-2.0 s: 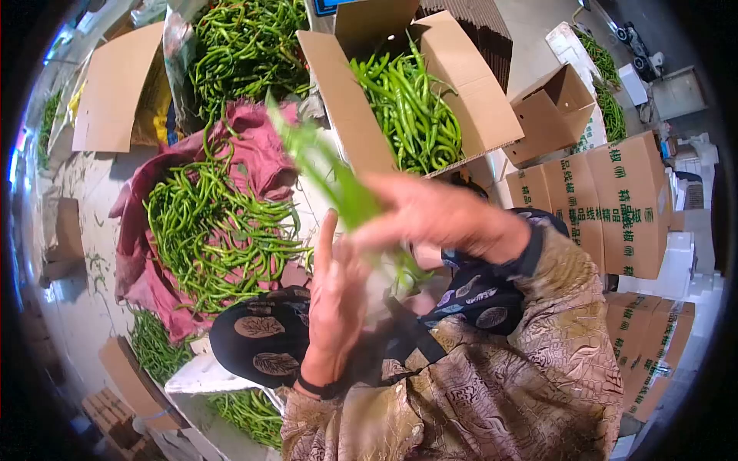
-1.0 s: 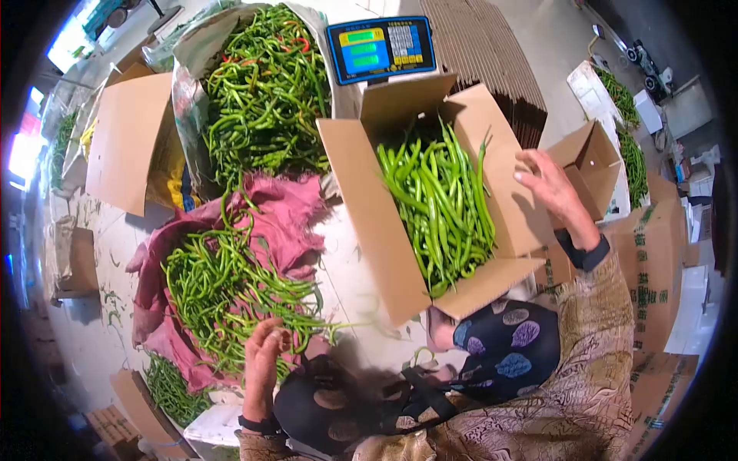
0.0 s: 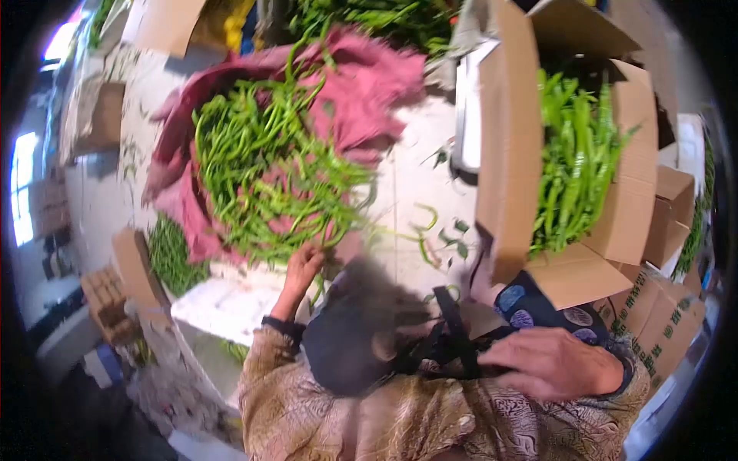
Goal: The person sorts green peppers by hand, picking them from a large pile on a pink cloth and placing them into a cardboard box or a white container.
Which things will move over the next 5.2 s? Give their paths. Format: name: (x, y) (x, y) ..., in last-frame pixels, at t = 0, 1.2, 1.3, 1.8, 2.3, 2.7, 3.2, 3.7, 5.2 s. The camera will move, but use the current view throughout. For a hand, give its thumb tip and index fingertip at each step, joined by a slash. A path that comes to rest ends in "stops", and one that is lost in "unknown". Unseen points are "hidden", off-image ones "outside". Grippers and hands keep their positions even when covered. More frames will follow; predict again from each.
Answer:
bunch of green peppers: hidden (343, 162) (352, 162) (345, 164) (362, 167) (351, 166) (334, 165) (363, 144) (361, 158)
left hand: (321, 253)/(323, 256) (297, 165)/(291, 165) (299, 165)/(294, 165) (316, 165)/(313, 159) (302, 186)/(305, 184) (311, 197)/(310, 196) (330, 183)/(333, 180) (336, 181)/(338, 172) (332, 188)/(334, 180)
right hand: (504, 381)/(490, 356) (352, 176)/(358, 163) (360, 176)/(367, 166) (343, 180)/(340, 174) (359, 187)/(362, 184) (347, 180)/(349, 169) (329, 179)/(329, 176) (356, 158)/(360, 157) (358, 176)/(358, 170)

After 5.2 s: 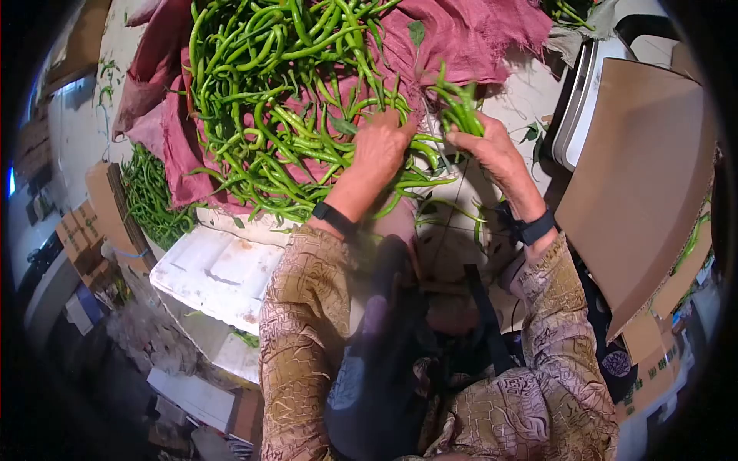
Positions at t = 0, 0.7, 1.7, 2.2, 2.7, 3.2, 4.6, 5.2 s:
bunch of green peppers: (460, 112) (457, 146) (546, 205) (611, 293) (623, 339) (650, 421) (648, 398) (646, 393)
handful of thin green peppers: hidden (281, 159) (236, 347) hidden hidden hidden hidden hidden
pair of long green peppers: hidden hidden hidden hidden (512, 317) (475, 443) outside hidden
left hand: (399, 138)/(405, 127) (313, 169)/(329, 161) (235, 353)/(220, 345) (464, 265)/(479, 213) (533, 342)/(546, 297) outside/(591, 377) unknown
right hand: (453, 137)/(450, 125) (436, 179)/(427, 162) (545, 222)/(535, 196) (601, 339)/(590, 299) (609, 375)/(605, 323) (615, 445)/(644, 410) (624, 418)/(641, 389) (629, 409)/(644, 384)

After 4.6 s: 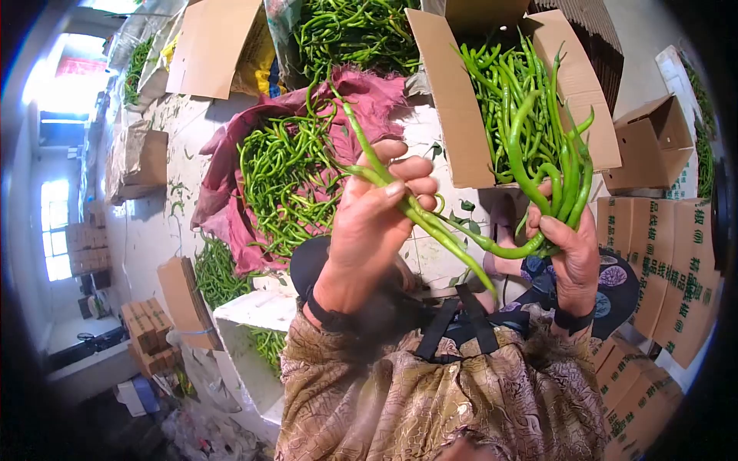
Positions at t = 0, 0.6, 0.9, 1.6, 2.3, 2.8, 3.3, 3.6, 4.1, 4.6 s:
bunch of green peppers: (563, 184) (577, 192) (570, 201) (491, 221) (475, 233) (509, 224) (531, 217) (526, 224) (474, 235) (419, 255)
pair of long green peppers: (398, 194) (400, 169) (284, 179) (252, 347) hidden hidden hidden hidden hidden hidden
left hand: (392, 190)/(398, 145) (398, 181)/(410, 125) (278, 197)/(293, 149) (199, 324)/(205, 295) (440, 98)/(457, 75) (442, 214)/(445, 202) (407, 232)/(414, 209) (222, 311)/(220, 302) (464, 269)/(449, 235) (412, 236)/(415, 214)
right hand: (548, 222)/(541, 188) (565, 220)/(561, 190) (559, 225)/(555, 194) (489, 259)/(483, 224) (467, 264)/(459, 236) (483, 259)/(477, 236) (505, 254)/(497, 231) (525, 255)/(495, 232) (456, 273)/(456, 239) (484, 259)/(481, 230)

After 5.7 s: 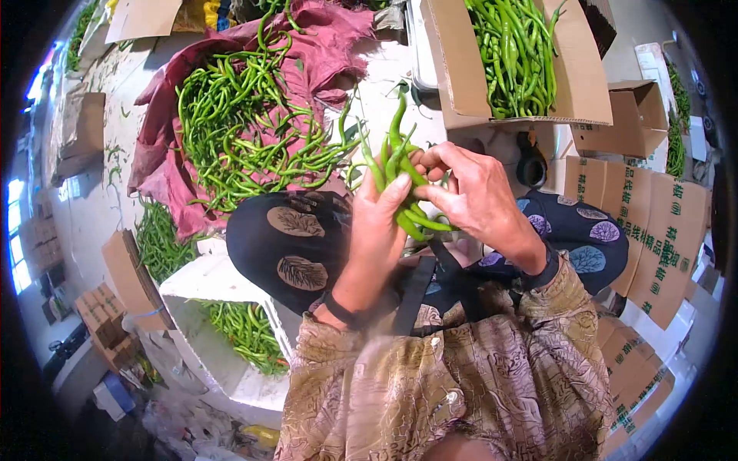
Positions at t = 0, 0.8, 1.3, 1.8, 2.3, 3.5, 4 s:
bunch of green peppers: (399, 184) (391, 180) (408, 178) (389, 178) (404, 174) (426, 175) (430, 186)
curled green pepper: hidden hidden (430, 149) outside hidden hidden hidden
left hand: (411, 177)/(403, 142) (393, 174)/(385, 141) (406, 157)/(407, 133) (379, 148)/(390, 127) (388, 159)/(408, 138) (394, 171)/(400, 136) (416, 167)/(428, 133)
right hand: (426, 186)/(433, 161) (576, 9)/outside (457, 144)/(454, 136) outside (424, 206)/(419, 166) (435, 169)/(414, 164) (423, 192)/(410, 177)

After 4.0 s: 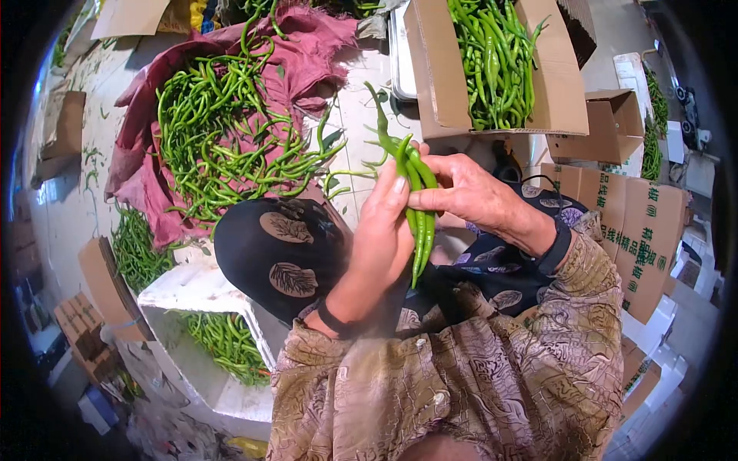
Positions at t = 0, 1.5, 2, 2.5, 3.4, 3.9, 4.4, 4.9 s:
thin curved green pepper: hidden hidden (337, 167) (324, 134) (335, 149) (328, 149) (333, 160) (331, 165)
left hand: (402, 178)/(412, 145) (305, 171)/(303, 159) (216, 193)/(210, 198) (239, 166)/(241, 167) (236, 167)/(233, 145) (234, 140)/(235, 137) (135, 209)/(143, 202) (230, 258)/(230, 254)
right hand: (409, 202)/(394, 187) (349, 178)/(342, 171) (345, 165)/(347, 164) (319, 144)/(321, 143) (329, 136)/(326, 137) (332, 149)/(332, 146) (335, 157)/(333, 158) (339, 164)/(337, 166)

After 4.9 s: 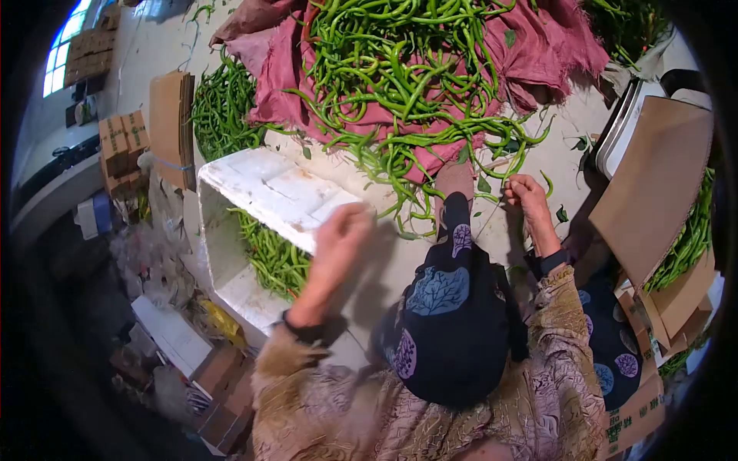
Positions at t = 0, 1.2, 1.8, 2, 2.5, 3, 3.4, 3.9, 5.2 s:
thin curved green pepper: (505, 175) (532, 150) (559, 162) (554, 160) (537, 156) (561, 143) (610, 158) (694, 297) (594, 344)
bunch of green peppers: hidden (426, 82) (422, 91) (448, 123) (488, 131) (486, 98) (662, 128) (604, 343) (572, 356)
left hand: (358, 218)/(357, 207) (413, 93)/(411, 82) (416, 119)/(423, 109) (436, 134)/(434, 109) (464, 139)/(470, 122) (495, 79)/(483, 69) (693, 99)/(647, 89) (592, 371)/(608, 341) (580, 353)/(601, 328)
right hand: (514, 182)/(509, 180) (526, 149)/(528, 149) (556, 156)/(558, 150) (550, 156)/(545, 157) (534, 155)/(526, 152) (562, 149)/(546, 142) (612, 177)/(601, 151) (694, 301)/(691, 287) (581, 361)/(586, 340)

